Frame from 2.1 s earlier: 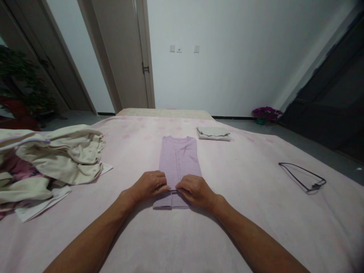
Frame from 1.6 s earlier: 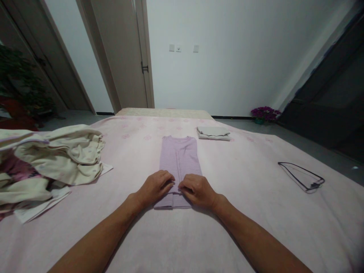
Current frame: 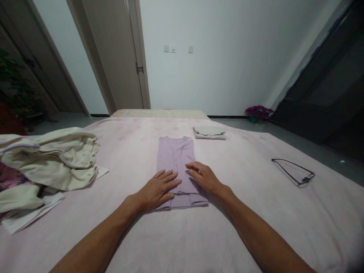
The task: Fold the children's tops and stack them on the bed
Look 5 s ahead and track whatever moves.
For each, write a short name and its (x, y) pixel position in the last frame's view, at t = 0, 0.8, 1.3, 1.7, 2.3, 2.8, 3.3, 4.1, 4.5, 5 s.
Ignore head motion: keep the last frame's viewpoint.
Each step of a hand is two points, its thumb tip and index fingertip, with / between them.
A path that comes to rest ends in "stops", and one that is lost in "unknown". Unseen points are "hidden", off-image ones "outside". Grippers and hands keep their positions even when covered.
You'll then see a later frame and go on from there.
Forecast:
left hand: (173, 197)/(182, 183) (180, 191)/(186, 184) (182, 193)/(187, 188) (181, 194)/(187, 190) (180, 196)/(187, 190) (180, 196)/(187, 189) (179, 197)/(186, 190) (178, 191)/(183, 183) (154, 178)/(161, 177) (155, 183)/(161, 182)
right hand: (190, 171)/(185, 168) (193, 160)/(190, 154) (193, 142)/(189, 139) (188, 142)/(186, 143) (197, 138)/(192, 134) (180, 145)/(182, 140) (173, 152)/(174, 145) (177, 162)/(175, 153) (200, 173)/(191, 171) (199, 177)/(191, 176)

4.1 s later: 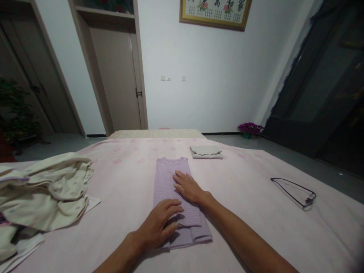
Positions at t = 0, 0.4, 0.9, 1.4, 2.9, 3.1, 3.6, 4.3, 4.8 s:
lilac children's top: (176, 196) (176, 196) (175, 199) (175, 199) (174, 178) stops
left hand: (177, 224)/(183, 213) (151, 208)/(158, 207) (151, 215)/(158, 213) (152, 216)/(158, 212) (158, 173)/(159, 174) (157, 176)/(156, 172) (156, 177)/(156, 171) (153, 196)/(160, 181) (157, 186)/(162, 179)
right hand: (176, 187)/(173, 177) (200, 200)/(191, 197) (199, 204)/(191, 204) (199, 210)/(189, 200) unknown

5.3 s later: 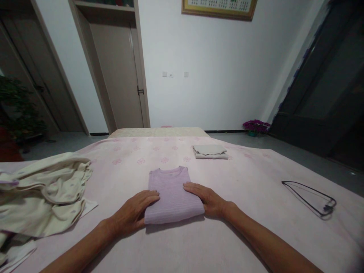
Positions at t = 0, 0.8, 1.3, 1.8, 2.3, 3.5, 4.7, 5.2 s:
lilac children's top: (172, 197) (168, 179) (169, 181) (170, 180) (172, 187) (172, 188) (178, 168) (211, 139)
left hand: (151, 217)/(160, 200) (154, 175)/(152, 173) (154, 183)/(148, 180) (156, 180)/(155, 180) (143, 193)/(150, 189) (150, 179)/(149, 177) (159, 173)/(164, 162) (154, 187)/(157, 175)
right hand: (193, 206)/(185, 189) (184, 172)/(184, 168) (186, 177)/(189, 172) (189, 179)/(189, 177) (203, 185)/(197, 181) (194, 173)/(193, 173) (185, 171)/(180, 165) (214, 143)/(214, 139)

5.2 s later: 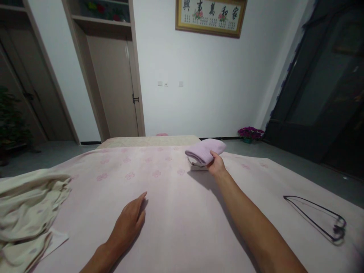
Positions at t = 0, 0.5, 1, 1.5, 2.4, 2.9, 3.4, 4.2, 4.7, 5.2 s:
lilac children's top: (205, 150) (205, 154) (206, 157) stops
cream patterned top with purple collar: (27, 211) (27, 211) (27, 211) (27, 211) (27, 211) (27, 211) (27, 211) (27, 211) (27, 211) (79, 213)
left hand: (141, 209)/(145, 193) (143, 210)/(149, 195) (143, 209)/(149, 195) (143, 210)/(149, 197) (144, 209)/(151, 201) (144, 210)/(151, 200) (144, 210)/(151, 201) (143, 210)/(150, 201) (74, 196)/(83, 185) unknown

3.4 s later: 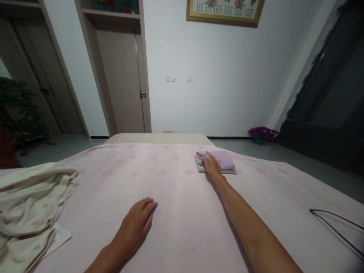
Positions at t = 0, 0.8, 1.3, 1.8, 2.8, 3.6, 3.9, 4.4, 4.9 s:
cream patterned top with purple collar: (31, 206) (31, 206) (31, 206) (78, 211) (158, 218) (156, 232) (164, 222) (174, 227) (176, 224)
left hand: (149, 215)/(157, 204) (147, 215)/(155, 206) (76, 196)/(86, 184) unknown

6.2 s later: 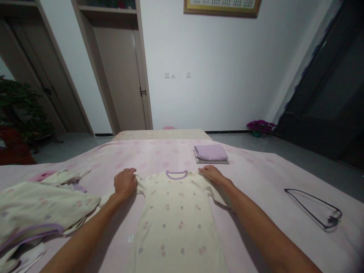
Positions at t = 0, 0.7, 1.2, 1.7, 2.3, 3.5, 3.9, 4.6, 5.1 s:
cream patterned top with purple collar: (174, 216) (176, 216) (176, 210) (181, 213) stops
left hand: (136, 178)/(138, 174) (155, 179)/(157, 175) (153, 169)/(151, 171) (177, 185)/(176, 176) stops
right hand: (199, 171)/(204, 176) (236, 183)/(239, 180) (233, 175)/(234, 176) (195, 182)/(194, 174) (237, 182)/(242, 177) (242, 184)/(241, 176) (222, 187)/(227, 179) (213, 183)/(217, 175) (210, 184)/(213, 177)

